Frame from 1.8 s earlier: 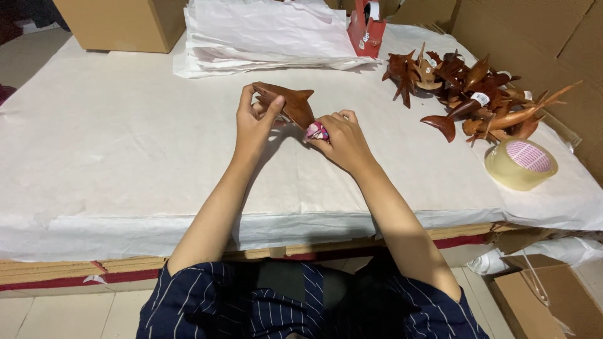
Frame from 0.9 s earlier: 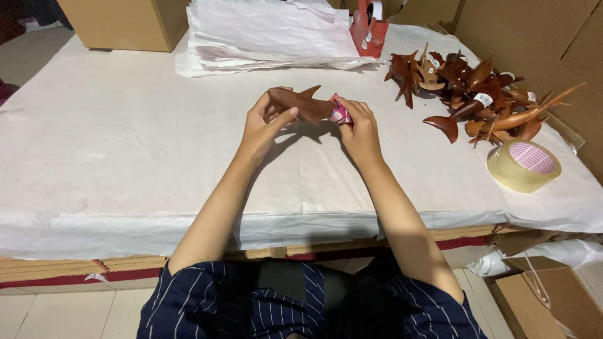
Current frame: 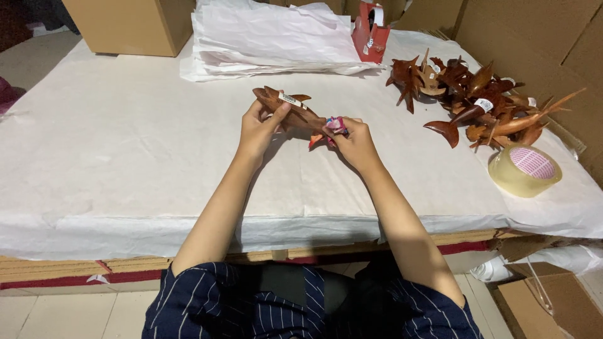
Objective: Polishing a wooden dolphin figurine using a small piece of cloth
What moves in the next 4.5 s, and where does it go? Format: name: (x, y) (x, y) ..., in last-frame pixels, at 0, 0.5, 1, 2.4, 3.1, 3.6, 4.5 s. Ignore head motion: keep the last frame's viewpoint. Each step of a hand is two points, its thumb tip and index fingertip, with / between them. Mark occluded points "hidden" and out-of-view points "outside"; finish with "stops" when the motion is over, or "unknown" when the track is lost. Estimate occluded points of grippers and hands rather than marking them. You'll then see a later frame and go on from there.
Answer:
wooden dolphin figurine: (292, 112) (282, 109) (275, 107) (293, 109) (297, 111) (299, 116) (304, 117)
small pink and blue cloth: (334, 127) (329, 133) (331, 122) (327, 136) (342, 120) (332, 118) (350, 117)
left hand: (287, 105)/(278, 97) (276, 98)/(274, 101) (282, 105)/(269, 103) (285, 99)/(280, 88) (298, 108)/(281, 97) (307, 125)/(293, 103) (304, 114)/(288, 102)
right hand: (322, 131)/(328, 138) (324, 132)/(320, 128) (319, 128)/(318, 118) (316, 144)/(317, 128) (329, 121)/(336, 115) (324, 116)/(322, 114) (342, 118)/(348, 112)

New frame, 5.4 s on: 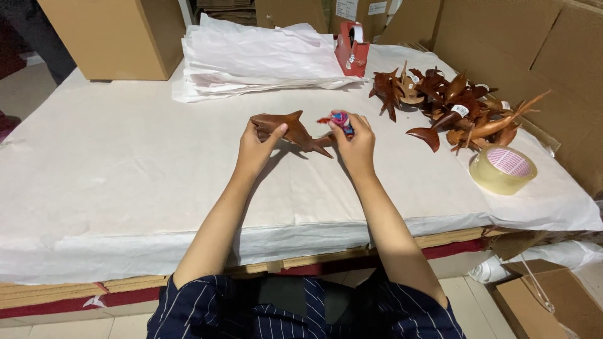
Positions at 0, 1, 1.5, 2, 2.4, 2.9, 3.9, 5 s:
wooden dolphin figurine: (288, 129) (283, 130) (278, 128) (284, 128) (294, 138) (296, 136) (298, 153) (302, 149)
small pink and blue cloth: (340, 122) (313, 140) (306, 132) (330, 127) (315, 131) (323, 129) (312, 143) (324, 144)
left hand: (287, 126)/(271, 120) (283, 127)/(270, 116) (275, 120)/(263, 120) (281, 122)/(267, 118) (304, 149)/(299, 125) (303, 148)/(299, 125) (305, 163)/(305, 137) (299, 160)/(299, 135)
right hand: (330, 124)/(334, 115) (319, 144)/(312, 135) (307, 137)/(302, 119) (326, 128)/(329, 121) (312, 135)/(309, 125) (322, 130)/(322, 126) (308, 150)/(311, 136) (326, 146)/(323, 135)

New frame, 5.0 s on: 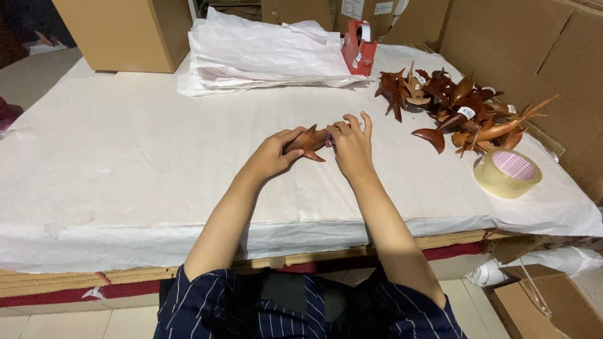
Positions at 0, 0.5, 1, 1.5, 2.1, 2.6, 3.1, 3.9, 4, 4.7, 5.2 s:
wooden dolphin figurine: (309, 141) (312, 139) (309, 138) (308, 138) (305, 137) (298, 127) (304, 133) (310, 136) (311, 134) (301, 140) (292, 134)
small pink and blue cloth: (330, 138) (342, 128) (361, 118) (367, 120) (352, 125) (346, 125) (352, 119) (353, 128) (355, 128) (340, 137) (355, 125)
left hand: (305, 152)/(306, 128) (305, 151)/(305, 125) (300, 151)/(300, 127) (298, 149)/(298, 126) (296, 146)/(294, 126) (295, 134)/(285, 123) (298, 137)/(294, 127) (302, 145)/(299, 126) (303, 144)/(300, 126) (305, 153)/(292, 131) (290, 143)/(278, 129)
right hand: (331, 140)/(329, 129) (348, 132)/(344, 124) (357, 115)/(359, 108) (367, 113)/(364, 114) (343, 123)/(346, 117) (347, 126)/(352, 111) (350, 116)/(353, 108) (343, 124)/(345, 127) (345, 124)/(346, 124) (329, 140)/(332, 135) (348, 122)/(348, 125)

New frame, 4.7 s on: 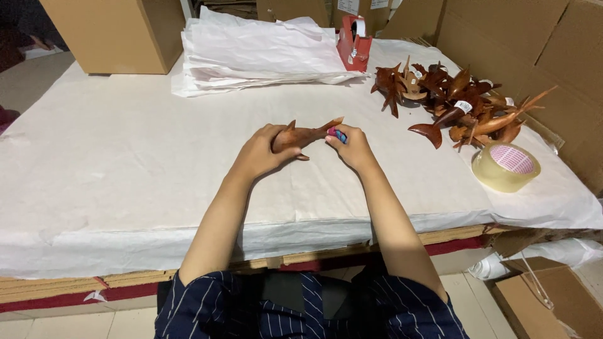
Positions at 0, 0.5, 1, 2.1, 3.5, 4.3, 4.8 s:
wooden dolphin figurine: (297, 138) (288, 132) (288, 134) (279, 134) (318, 135) (307, 135) (315, 126)
small pink and blue cloth: (337, 135) (352, 122) (325, 130) (322, 140) (339, 124) (318, 125) (307, 149)
left hand: (301, 152)/(288, 129) (287, 141)/(275, 128) (286, 144)/(279, 124) (270, 134)/(271, 116) (304, 157)/(306, 139) (292, 151)/(296, 139) (296, 153)/(296, 142)
right hand: (326, 138)/(329, 133) (345, 119)/(346, 122) (318, 134)/(315, 124) (313, 131)/(308, 139) (334, 127)/(335, 115) (325, 131)/(316, 118) (305, 152)/(297, 140)

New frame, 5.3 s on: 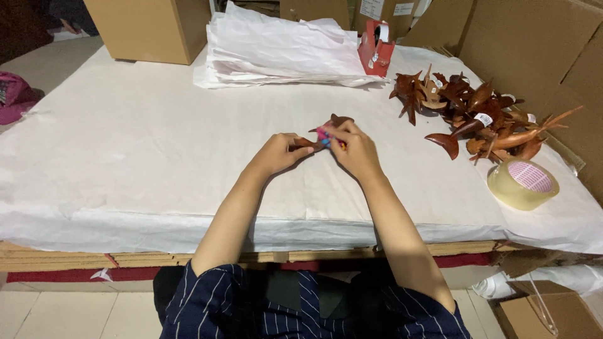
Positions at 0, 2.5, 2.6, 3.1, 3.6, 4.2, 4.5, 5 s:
wooden dolphin figurine: (332, 126) (333, 129) (333, 129) (334, 127) (321, 123) (324, 123) (315, 123) (322, 127)
small pink and blue cloth: (324, 137) (322, 145) (320, 146) (318, 142) (320, 143) (334, 122) (342, 121) (337, 130)
right hand: (331, 143)/(323, 131) (324, 148)/(317, 132) (325, 148)/(315, 134) (324, 149)/(314, 135) (327, 147)/(317, 137) (344, 128)/(337, 116) (348, 126)/(345, 108) (339, 136)/(342, 130)

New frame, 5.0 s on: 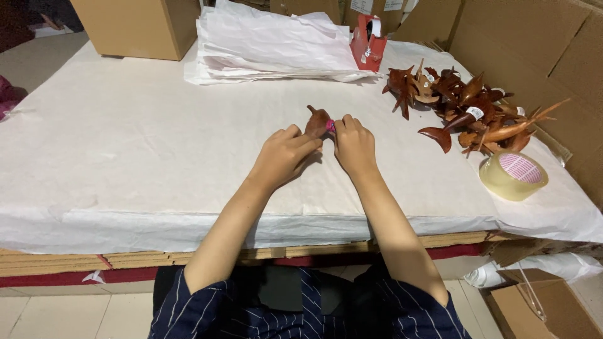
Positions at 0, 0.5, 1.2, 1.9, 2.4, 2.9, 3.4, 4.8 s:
wooden dolphin figurine: (317, 124) (321, 132) (313, 139) (311, 128) (308, 113) (309, 127) (301, 120) (293, 136)
small pink and blue cloth: (331, 126) (349, 118) (329, 135) (336, 132) (343, 126) (340, 133) (337, 116) (300, 133)
left hand: (319, 149)/(320, 147) (302, 129)/(305, 124) (316, 154)/(314, 126) (294, 129)/(297, 118) (293, 129)/(288, 109) (303, 141)/(294, 119) (300, 136)/(288, 117) (298, 141)/(292, 129)
right hand: (333, 133)/(337, 126) (350, 116)/(343, 105) (324, 134)/(320, 129) (329, 124)/(324, 137) (339, 123)/(340, 136) (348, 116)/(333, 125) (334, 125)/(333, 105) (303, 147)/(297, 126)

